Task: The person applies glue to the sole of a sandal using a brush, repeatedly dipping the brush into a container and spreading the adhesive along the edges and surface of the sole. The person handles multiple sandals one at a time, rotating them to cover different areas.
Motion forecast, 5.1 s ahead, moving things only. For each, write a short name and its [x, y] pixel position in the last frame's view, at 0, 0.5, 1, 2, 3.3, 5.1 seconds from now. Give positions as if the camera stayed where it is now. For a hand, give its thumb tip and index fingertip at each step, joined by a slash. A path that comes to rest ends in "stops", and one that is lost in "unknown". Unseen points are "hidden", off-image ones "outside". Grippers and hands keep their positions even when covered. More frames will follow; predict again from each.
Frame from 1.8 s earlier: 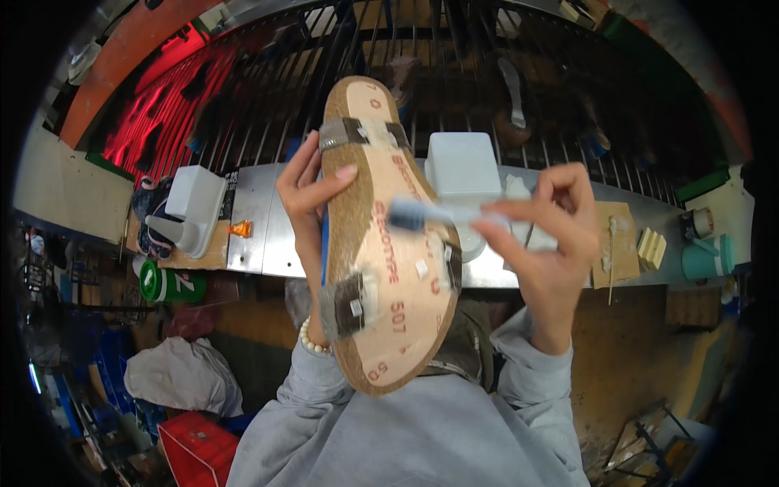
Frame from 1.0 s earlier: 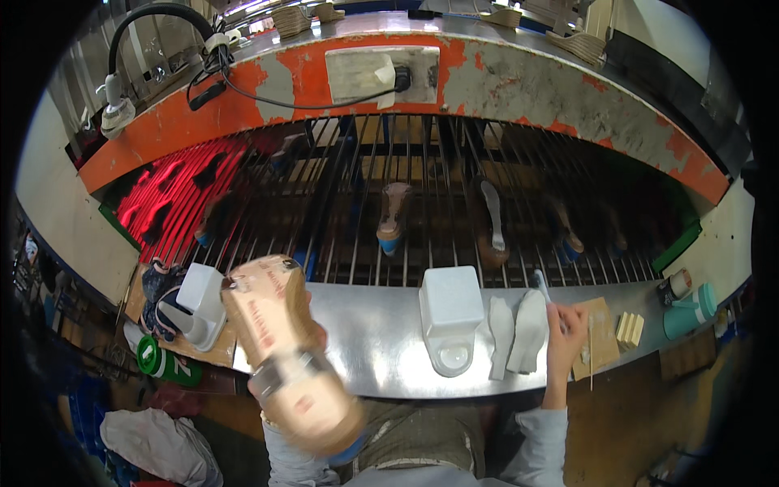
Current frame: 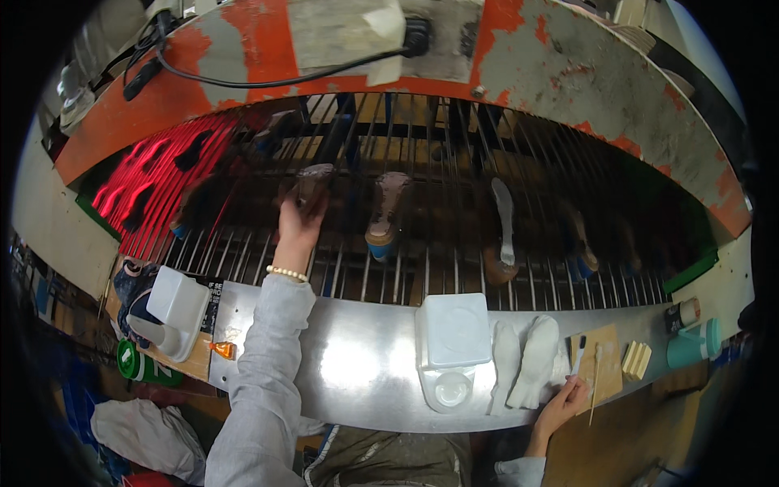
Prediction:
cork sandal with grey straps on blue last: [312, 189] [300, 200] stops
cork sandal with grey straps on blue last: [386, 214] [380, 232] [300, 387] [302, 446] [331, 480] outside
pale blue glue brush with black bristles: [578, 358] [571, 356] [551, 379] [487, 395] [495, 396] [521, 420]
left hand: [299, 191]/[310, 186] [381, 236]/[377, 197] [212, 325]/[303, 303] [232, 403]/[295, 379] [259, 393]/[353, 414] outside/[428, 457]
right hand: [572, 379]/[567, 382] [567, 377]/[563, 379] [552, 379]/[552, 376] [503, 397]/[509, 393] [506, 408]/[513, 397] [526, 448]/[571, 411]

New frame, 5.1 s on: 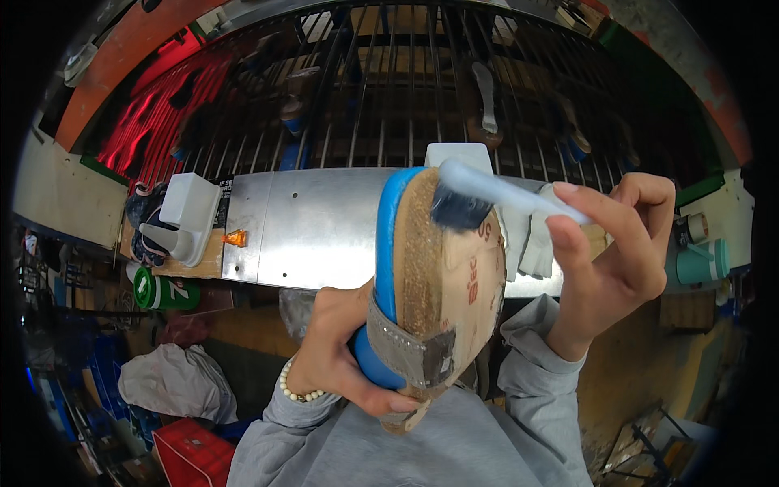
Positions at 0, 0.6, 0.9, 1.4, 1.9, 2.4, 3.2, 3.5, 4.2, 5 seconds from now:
cork sandal with grey straps on blue last: [436, 290] [442, 288] [437, 283] [435, 273] [427, 274] [423, 282] [391, 260] [382, 261] [393, 261] [288, 233]
pale blue glue brush with black bristles: [509, 197] [517, 302] [518, 303] [516, 318] [503, 266] [512, 310] [497, 337] [497, 342] [481, 189] [477, 320]
left hand: [414, 403]/[416, 284] [412, 409]/[408, 254] [410, 406]/[408, 254] [403, 392]/[405, 263] [403, 372]/[390, 248] [395, 363]/[394, 237] [331, 277]/[355, 194] [293, 235]/[323, 174] [319, 230]/[373, 182] [169, 305]/[187, 215]
right hand: [524, 239]/[568, 191] [499, 308]/[538, 226] [509, 325]/[549, 227] [502, 334]/[537, 246] [510, 289]/[550, 208] [511, 329]/[542, 231] [492, 357]/[518, 274] [493, 366]/[520, 287] [496, 223]/[518, 175] [476, 331]/[514, 272]

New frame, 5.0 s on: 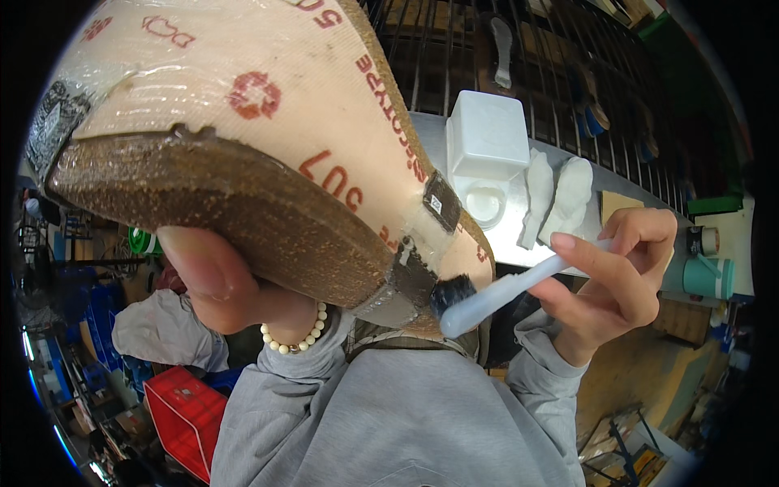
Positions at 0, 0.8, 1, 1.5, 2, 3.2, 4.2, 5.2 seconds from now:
cork sandal with grey straps on blue last: [298, 158] [297, 166] [315, 172] [348, 183] [365, 189] [342, 154] [276, 168] [497, 186]
pale blue glue brush with black bristles: [511, 286] [493, 292] [494, 291] [510, 325] [515, 303] [504, 278] [520, 217] [606, 216]
left hand: [140, 244]/[178, 137] [164, 170]/[218, 99] [194, 154]/[253, 101] [235, 147]/[292, 115] [263, 134]/[320, 113] [236, 141]/[283, 91] [196, 175]/[247, 100] [451, 316]/[385, 119]
right hand: [506, 299]/[561, 237] [491, 303]/[530, 245] [492, 307]/[526, 248] [496, 310]/[528, 257] [505, 305]/[533, 248] [513, 284]/[544, 240] [538, 226]/[547, 226] [582, 220]/[656, 162]

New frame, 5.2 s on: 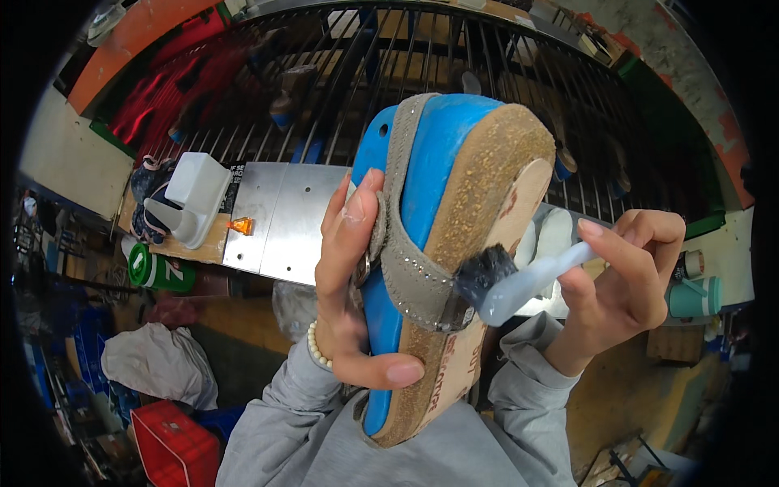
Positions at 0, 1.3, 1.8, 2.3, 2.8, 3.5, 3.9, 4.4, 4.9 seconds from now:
cork sandal with grey straps on blue last: [444, 256] [439, 262] [435, 264] [415, 249] [424, 258] [356, 268] [255, 253] [358, 236] [362, 235]
pale blue glue brush with black bristles: [538, 275] [518, 351] [527, 212] [491, 345] [513, 314] [518, 269] [512, 261] [478, 336] [476, 335]
left hand: [405, 362]/[354, 199] [431, 264]/[359, 105] [452, 259]/[360, 155] [441, 233]/[368, 180] [451, 236]/[405, 193] [384, 233]/[342, 185] [283, 242]/[242, 197] [357, 220]/[269, 173] [387, 221]/[301, 204]
right hand: [519, 279]/[586, 221] [496, 359]/[544, 297] [516, 253]/[545, 223] [480, 342]/[514, 298] [500, 322]/[550, 272] [514, 296]/[534, 271] [515, 275]/[530, 269] [470, 347]/[503, 302] [468, 345]/[512, 292]

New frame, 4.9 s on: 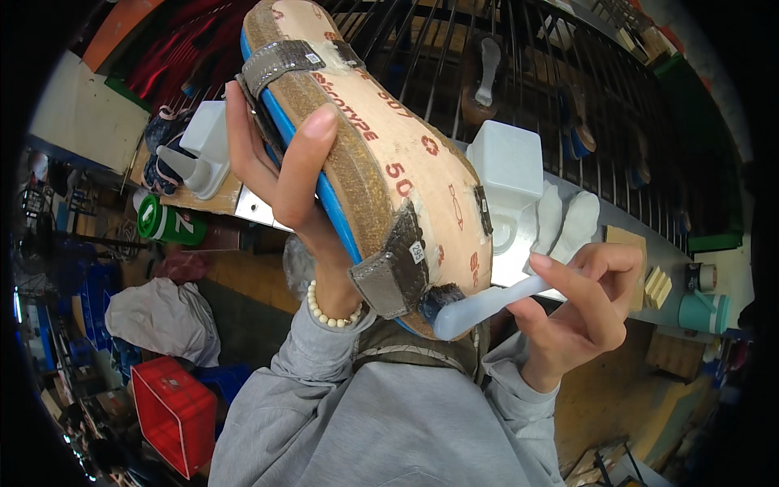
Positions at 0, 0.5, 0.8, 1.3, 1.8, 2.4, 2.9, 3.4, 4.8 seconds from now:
cork sandal with grey straps on blue last: [377, 170] [369, 179] [369, 185] [370, 201] [396, 213] [415, 202] [437, 219] [439, 225] [281, 145]
pale blue glue brush with black bristles: [493, 301] [483, 331] [500, 320] [496, 306] [510, 294] [503, 308] [512, 340] [517, 214] [617, 222]
left hand: [406, 162]/[312, 127] [397, 158]/[296, 112] [401, 172]/[303, 118] [425, 194]/[342, 121] [450, 208]/[378, 120] [432, 196]/[367, 118] [465, 203]/[394, 118] [464, 205]/[398, 127] [258, 175]/[327, 117]
right hand: [482, 312]/[538, 256] [479, 326]/[524, 277] [480, 323]/[527, 280] [484, 323]/[528, 274] [501, 314]/[540, 267] [505, 316]/[553, 266] [511, 335]/[550, 282] [516, 256]/[553, 217] [615, 238]/[611, 241]

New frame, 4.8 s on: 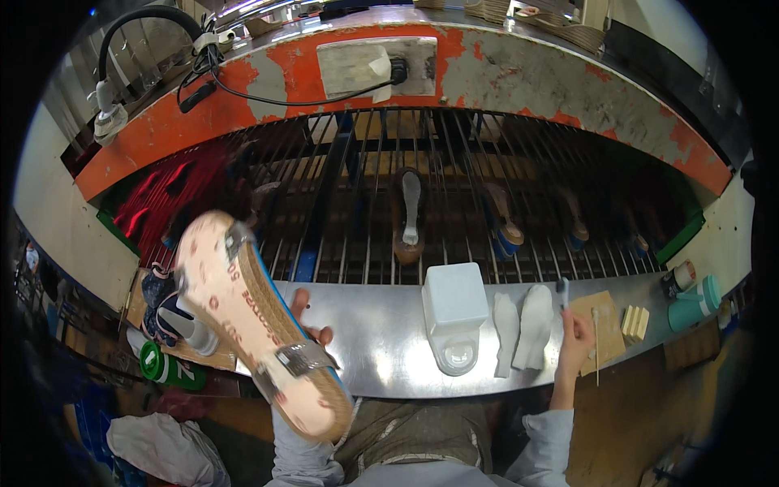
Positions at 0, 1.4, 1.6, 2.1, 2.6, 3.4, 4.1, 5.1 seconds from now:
cork sandal with grey straps on blue last: [262, 323] [254, 213] stops
brown shoe with white insole: [410, 215] [402, 218] [402, 225] [362, 301] [344, 370] [325, 383] [385, 380] [301, 412]
pale blue glue brush with black bristles: [565, 298] [565, 338] [562, 336] [564, 331] [484, 354] [486, 350] [443, 354] [481, 352]
left hand: [249, 352]/[291, 304] [414, 247]/[392, 216] [406, 232]/[400, 220] [302, 291]/[352, 274] [276, 335]/[357, 335] [257, 364]/[280, 338] [298, 418]/[359, 379] [243, 440]/[333, 361]
right hand: [567, 313]/[565, 317] [565, 353]/[563, 357] [563, 354]/[562, 357] [565, 348]/[562, 353] [494, 362]/[497, 351] [504, 353]/[508, 353] [471, 355]/[481, 333] [492, 360]/[501, 350]

